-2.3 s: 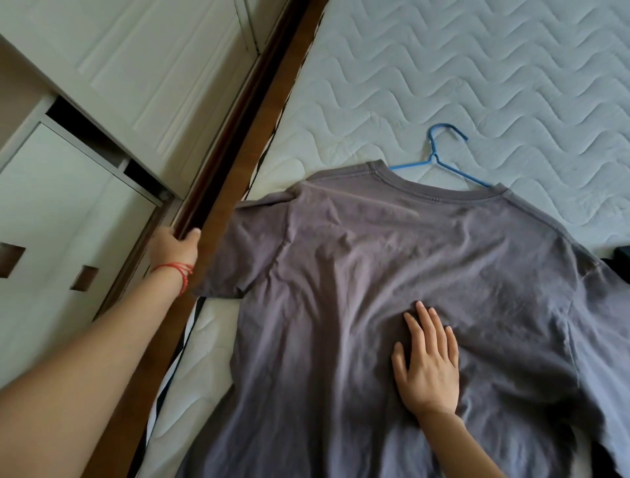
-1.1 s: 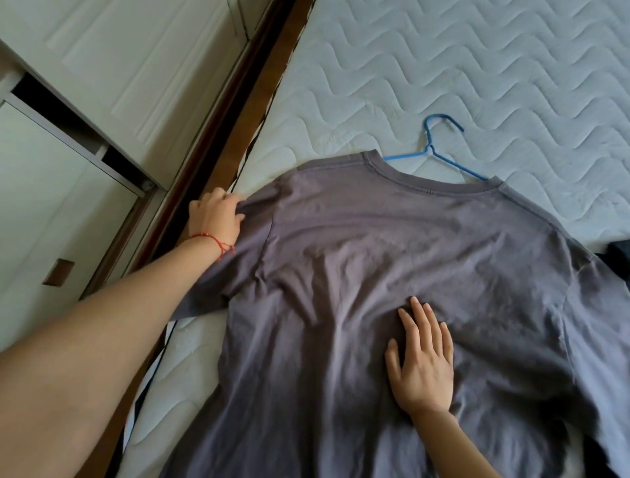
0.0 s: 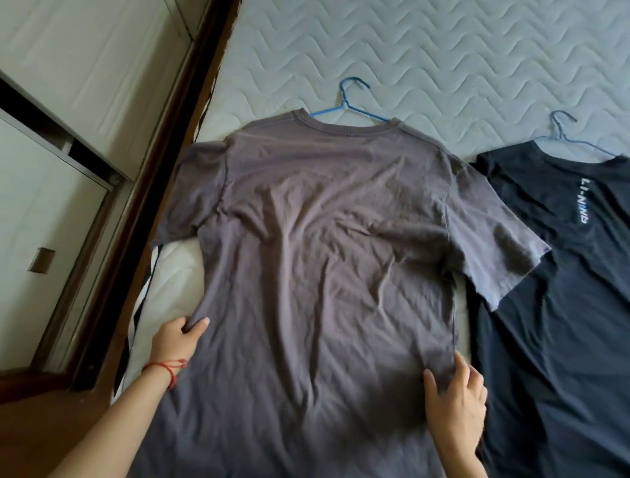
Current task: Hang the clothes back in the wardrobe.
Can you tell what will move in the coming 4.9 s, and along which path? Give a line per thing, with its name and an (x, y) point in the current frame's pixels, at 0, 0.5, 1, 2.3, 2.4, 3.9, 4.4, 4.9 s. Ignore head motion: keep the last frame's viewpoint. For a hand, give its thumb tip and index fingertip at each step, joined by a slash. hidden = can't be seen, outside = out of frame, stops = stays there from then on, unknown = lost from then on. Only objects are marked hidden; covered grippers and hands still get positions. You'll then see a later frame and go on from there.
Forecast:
grey-mauve T-shirt on blue hanger: (325, 291) (331, 300) (325, 300) (323, 269) (321, 267) (394, 248) (404, 277) outside
black sleeveless top on blue hanger: (566, 315) (566, 315) (566, 315) (566, 315) (566, 315) (550, 240) (610, 243) (581, 278)
left hand: (207, 320)/(200, 336) (202, 377)/(191, 388) (183, 419)/(155, 389) (309, 131)/(303, 118) (310, 129)/(305, 125) (352, 116)/(345, 119) (370, 119)/(369, 122) unknown
right hand: (424, 376)/(451, 357) (447, 421)/(459, 451) (464, 450)/(473, 447) (410, 248)/(416, 237) (410, 249)/(416, 237) (510, 153)/(515, 163) (580, 138)/(575, 152) outside

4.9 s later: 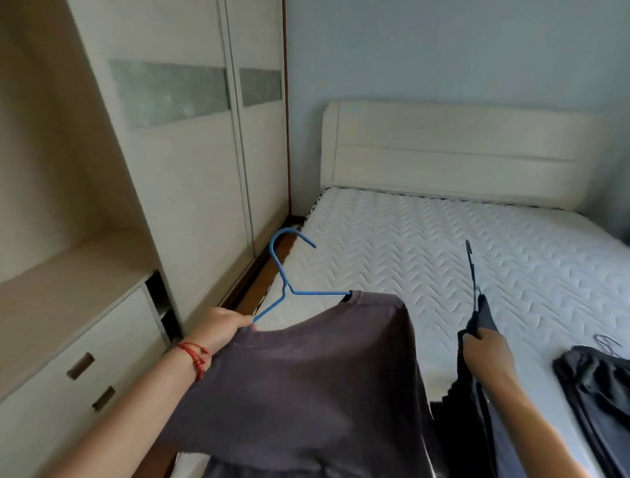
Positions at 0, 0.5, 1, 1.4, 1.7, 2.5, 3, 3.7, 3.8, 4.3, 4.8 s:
grey-mauve T-shirt on blue hanger: (305, 424) (107, 414) outside outside outside outside outside outside outside outside (8, 87)
black sleeveless top on blue hanger: (472, 414) (349, 342) (179, 239) outside outside outside outside (10, 16) (16, 18) (18, 31) (22, 45)
left hand: (254, 320)/(258, 329) outside outside outside outside outside outside outside outside outside outside
right hand: (468, 337)/(467, 348) (377, 221)/(377, 252) (221, 95)/(231, 121) (53, 51)/(38, 74) outside outside outside/(1, 6) outside outside outside outside

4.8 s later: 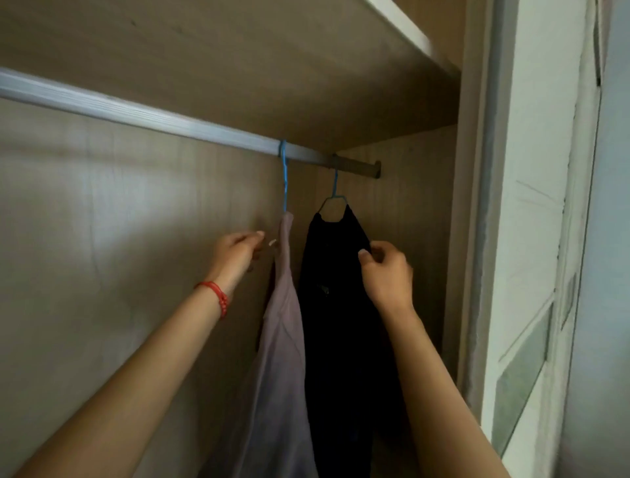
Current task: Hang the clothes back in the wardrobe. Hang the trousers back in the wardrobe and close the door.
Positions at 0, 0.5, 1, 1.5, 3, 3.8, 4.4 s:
black sleeveless top on blue hanger: (343, 340) (361, 333) (361, 333) hidden hidden hidden hidden
left hand: (261, 230)/(267, 234) outside unknown
right hand: (364, 248)/(366, 239) outside outside outside unknown

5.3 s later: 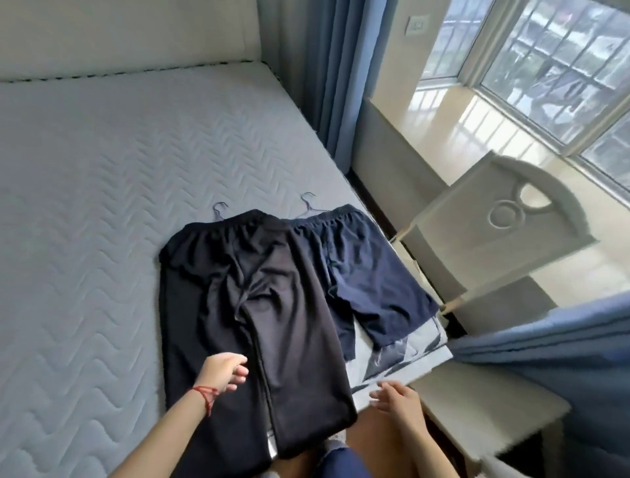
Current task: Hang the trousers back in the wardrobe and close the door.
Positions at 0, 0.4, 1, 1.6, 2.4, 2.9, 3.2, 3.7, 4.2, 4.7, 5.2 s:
black trousers on purple hanger: (251, 320) (251, 320) (251, 320) (249, 277) (230, 253) (167, 229) (53, 284) outside hidden hidden hidden
navy shorts on purple hanger: (364, 276) (364, 276) (364, 276) (342, 242) (345, 224) (320, 185) (292, 152) (56, 208) hidden hidden hidden
left hand: (242, 359)/(247, 363) (243, 292)/(250, 292) (212, 231)/(213, 232) (215, 224)/(211, 227) (185, 200)/(188, 201) (88, 149)/(95, 151) outside unknown
right hand: (382, 387)/(375, 388) (360, 276)/(354, 277) (300, 220)/(300, 228) (287, 220)/(299, 225) (300, 201)/(300, 205) (304, 142)/(302, 145) (282, 106)/(282, 111) (35, 97)/(42, 109) unknown

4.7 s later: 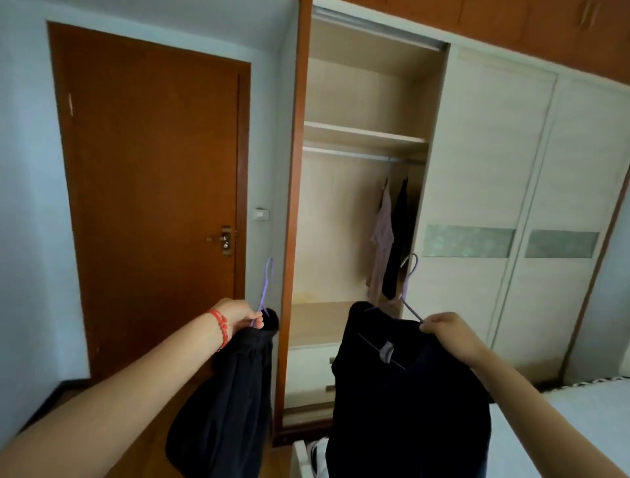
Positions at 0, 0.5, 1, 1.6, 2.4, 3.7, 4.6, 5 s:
black trousers on purple hanger: (228, 409) (235, 313) (260, 275) (308, 255) (330, 249) (330, 195) (307, 194) (306, 192)
navy shorts on purple hanger: (408, 404) (327, 295) (316, 265) (343, 245) (338, 226) (359, 190) (344, 191) (345, 191)
left hand: (255, 319)/(257, 321) (256, 254)/(257, 254) (286, 242)/(287, 244) (322, 229)/(322, 228) (339, 223)/(344, 222) (333, 165)/(337, 166) (310, 164)/(312, 165) (305, 159)/(309, 159)
right hand: (421, 331)/(422, 343) (344, 275)/(343, 281) (352, 258)/(351, 263) (367, 243)/(369, 251) (364, 226)/(362, 230) (359, 174)/(358, 175) (346, 173)/(348, 176) (346, 175)/(347, 179)

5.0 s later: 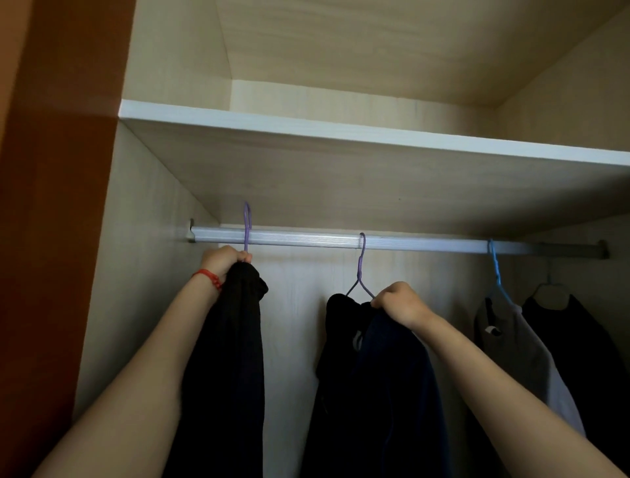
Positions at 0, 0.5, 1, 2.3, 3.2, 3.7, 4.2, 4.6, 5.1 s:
grey-mauve T-shirt on blue hanger: (527, 389) (527, 389) (552, 462) (501, 441) (507, 438) (507, 438) (507, 438) (505, 445) (488, 440)
black sleeveless top on blue hanger: (591, 379) (591, 379) (591, 379) (591, 379) outside outside outside outside outside
black trousers on purple hanger: (222, 384) (216, 411) (224, 393) stops
navy shorts on purple hanger: (374, 394) (375, 403) (385, 418) (381, 413) (371, 411) (360, 412) (368, 415) (377, 420) (379, 424)
left hand: (242, 263)/(249, 263) (238, 277)/(231, 278) (398, 265)/(369, 288) (375, 299)/(374, 304) (360, 297)/(353, 303) (359, 297)/(353, 303) (361, 298)/(365, 307) (371, 294)/(374, 307) (383, 304)/(376, 319)
right hand: (373, 304)/(379, 315) (372, 302)/(380, 317) (478, 277)/(485, 279) (496, 308)/(499, 326) (581, 320)/(578, 322) (574, 321)/(578, 324) (579, 316)/(578, 325) (507, 309)/(516, 318) (514, 321)/(516, 326)

